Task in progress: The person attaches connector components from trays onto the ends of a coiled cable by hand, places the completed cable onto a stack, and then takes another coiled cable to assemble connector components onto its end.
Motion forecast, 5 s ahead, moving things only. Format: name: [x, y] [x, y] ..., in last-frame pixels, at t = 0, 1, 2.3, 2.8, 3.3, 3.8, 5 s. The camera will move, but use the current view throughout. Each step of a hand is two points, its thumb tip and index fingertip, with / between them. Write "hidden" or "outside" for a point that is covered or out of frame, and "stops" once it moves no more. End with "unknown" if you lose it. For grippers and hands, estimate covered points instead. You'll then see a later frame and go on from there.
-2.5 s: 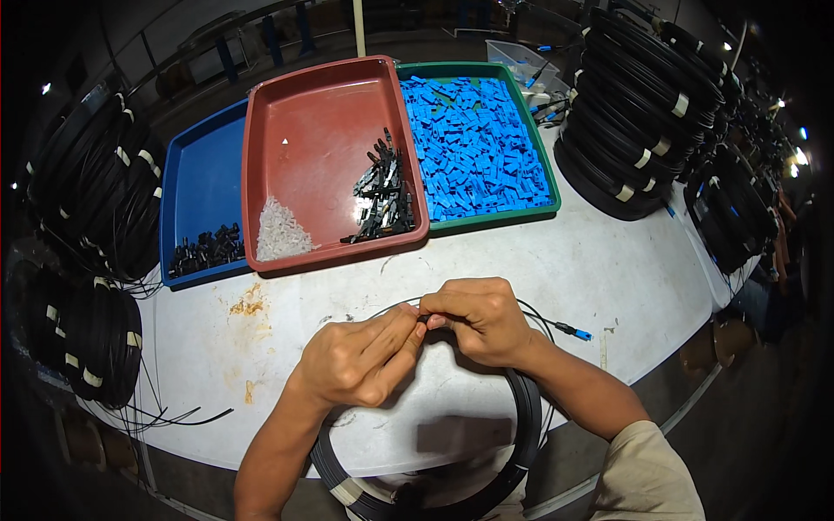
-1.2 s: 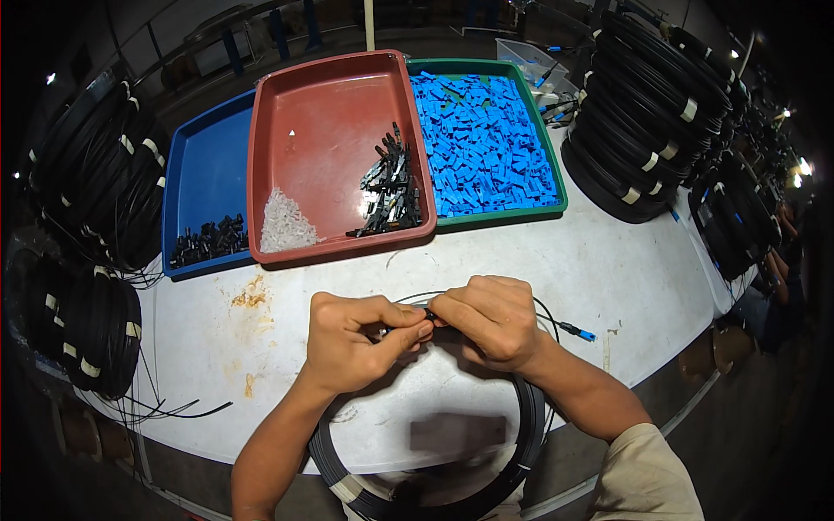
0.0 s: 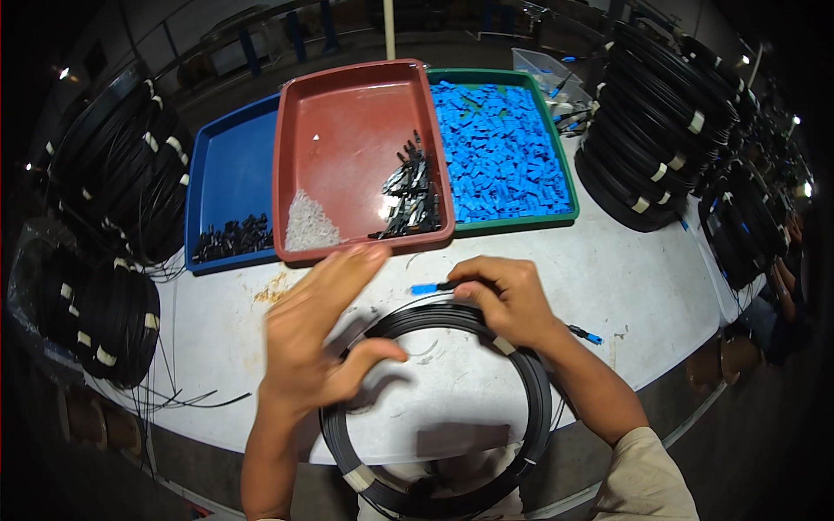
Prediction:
taped black cable coil with blue connectors: [435, 409] [448, 417] [470, 406] [478, 395] [761, 140] [716, 45] [693, 50]
left hand: [411, 357]/[378, 276] [489, 490]/[516, 476] [367, 312]/[375, 301] [375, 405]/[359, 352] [624, 177]/[573, 84] [612, 30]/[595, 5] [609, 36]/[585, 23]
right hand: [461, 289]/[453, 276] [548, 283]/[536, 250] [555, 345]/[535, 315] [531, 403]/[551, 357] [771, 248]/[771, 200] [729, 97]/[723, 79] [704, 100]/[708, 92]

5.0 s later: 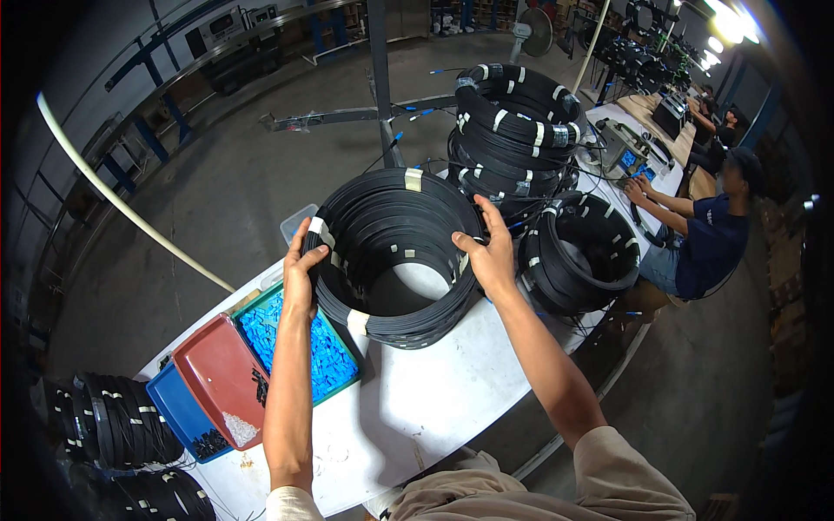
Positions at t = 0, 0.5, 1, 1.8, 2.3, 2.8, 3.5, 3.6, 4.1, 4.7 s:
taped black cable coil with blue connectors: [395, 250] [393, 253] [392, 252] [377, 248] stops
taped black cable coil: [176, 498] [176, 498] [176, 498] [176, 498] [176, 498] [185, 502] [259, 514] [281, 513] [329, 488] [316, 492]
left hand: [322, 250]/[308, 218] [313, 246]/[310, 220] [307, 242]/[310, 219] [258, 415]/[269, 391] outside [198, 520]/outside outside outside/[232, 514] [290, 473]/[287, 440] [264, 510]/[265, 514]
right hand: [454, 236]/[473, 196] [455, 231]/[466, 202] [456, 228]/[466, 196] [518, 314]/[510, 303] [296, 483]/[291, 476] [186, 485]/[186, 460] [274, 497]/[272, 479] [312, 500]/[310, 490] [362, 502]/[358, 502] [329, 474]/[327, 467]

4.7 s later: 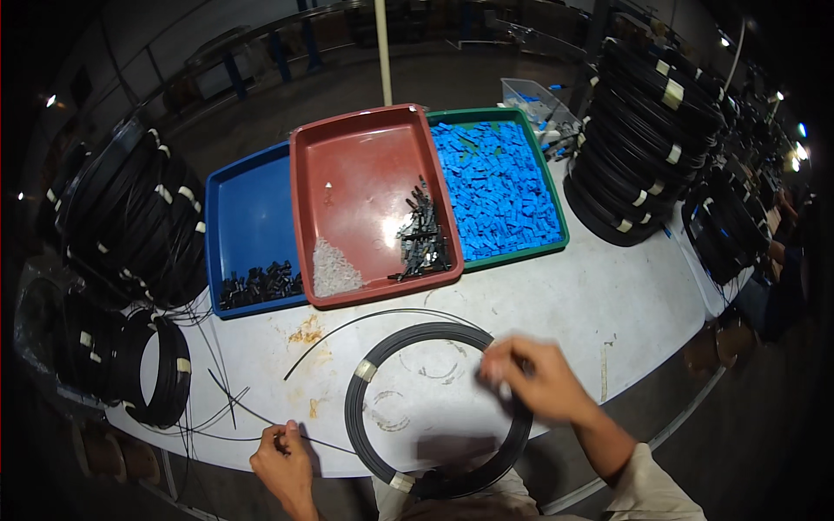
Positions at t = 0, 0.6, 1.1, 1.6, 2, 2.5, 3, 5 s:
left hand: [295, 421]/[290, 429] [310, 412]/[295, 401] [357, 371]/[361, 360] [380, 397]/[366, 360] [415, 376]/[422, 339] [471, 355]/[491, 326] [344, 325]/[350, 308] [262, 279]/[258, 255]
right hand: [502, 369]/[495, 359] [488, 269]/[489, 273] [485, 250]/[489, 243] [329, 247]/[322, 241] [359, 277]/[358, 270] [417, 275]/[418, 272] [470, 287]/[466, 282] [441, 308]/[441, 306]

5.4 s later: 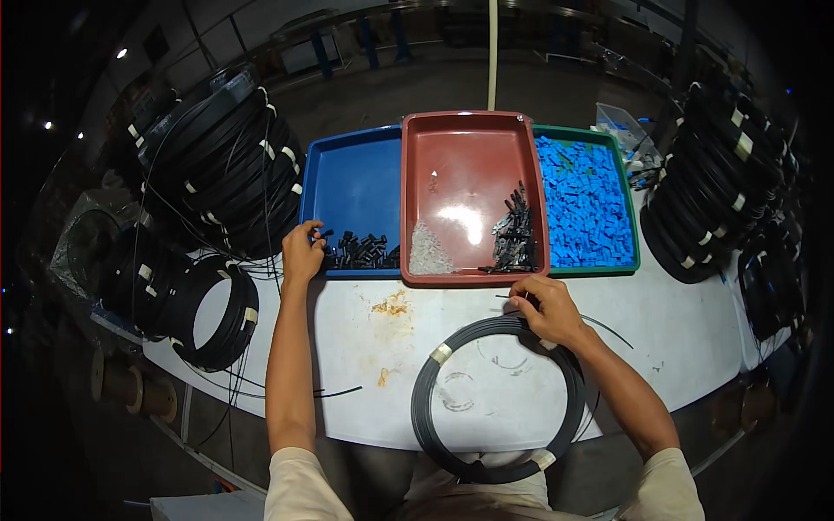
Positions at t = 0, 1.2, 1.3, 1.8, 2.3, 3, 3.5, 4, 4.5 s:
taped black cable coil: [498, 399] [495, 400] [494, 397] [517, 403] stops
small black connector boot: [323, 234] [421, 259] [460, 266] [503, 292] [508, 296] [510, 299] [510, 299] [511, 300] [524, 305]
left hand: [323, 244]/[323, 226] [426, 261]/[420, 253] [464, 271]/[459, 262] [500, 294]/[498, 283] [505, 302]/[506, 291] [508, 306]/[509, 293] [508, 308]/[507, 295] [508, 308]/[509, 295] [518, 311]/[518, 301]
right hand: [516, 302]/[517, 299] [539, 282]/[537, 277] [534, 273]/[535, 270] [534, 297]/[535, 296] [541, 300]/[540, 297] [540, 302]/[540, 298] stops

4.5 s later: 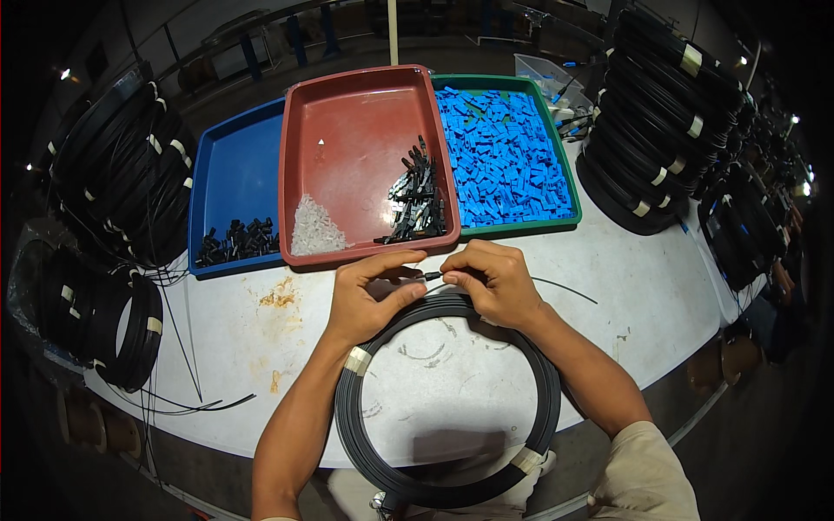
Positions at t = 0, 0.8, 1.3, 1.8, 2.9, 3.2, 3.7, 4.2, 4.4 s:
black connector body with hinged clip: hidden hidden hidden [392, 207] [407, 251] [412, 265] [414, 271] stops
left hand: [423, 284]/[422, 272] [419, 292]/[420, 282] [364, 208]/[364, 200] [387, 213]/[381, 207] [406, 270]/[405, 235] [412, 278]/[414, 247] [415, 286]/[416, 256] [419, 293]/[415, 263] [415, 288]/[403, 252]
right hand: [449, 276]/[449, 270] [438, 294]/[435, 283] [443, 289]/[440, 282] [448, 294]/[445, 289] [445, 281]/[435, 272] [445, 283]/[434, 276] [444, 289]/[437, 280] stops

